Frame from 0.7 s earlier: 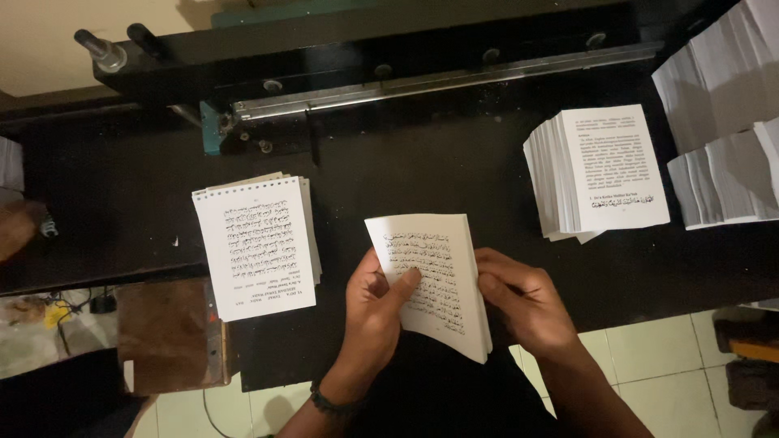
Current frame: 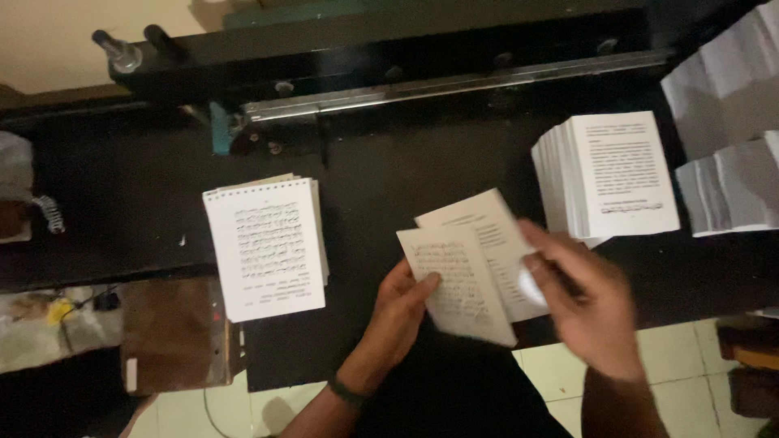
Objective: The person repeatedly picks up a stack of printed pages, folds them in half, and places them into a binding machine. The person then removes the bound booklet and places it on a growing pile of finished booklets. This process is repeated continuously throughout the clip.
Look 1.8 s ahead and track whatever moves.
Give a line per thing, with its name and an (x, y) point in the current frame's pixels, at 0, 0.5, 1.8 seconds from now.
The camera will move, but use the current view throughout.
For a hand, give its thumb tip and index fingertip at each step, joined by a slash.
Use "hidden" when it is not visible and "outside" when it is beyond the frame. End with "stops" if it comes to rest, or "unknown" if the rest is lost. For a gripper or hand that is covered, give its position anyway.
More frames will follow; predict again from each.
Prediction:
stack of pages with Arabic text: (455, 283) (436, 253) (421, 243)
thin set of pages with a printed list: (487, 249) (613, 177) (616, 172)
left hand: (436, 279)/(441, 255) (415, 261)/(408, 234) (412, 249)/(406, 234)
right hand: (529, 264)/(525, 227) (631, 195)/(645, 161) (450, 271)/(460, 228)

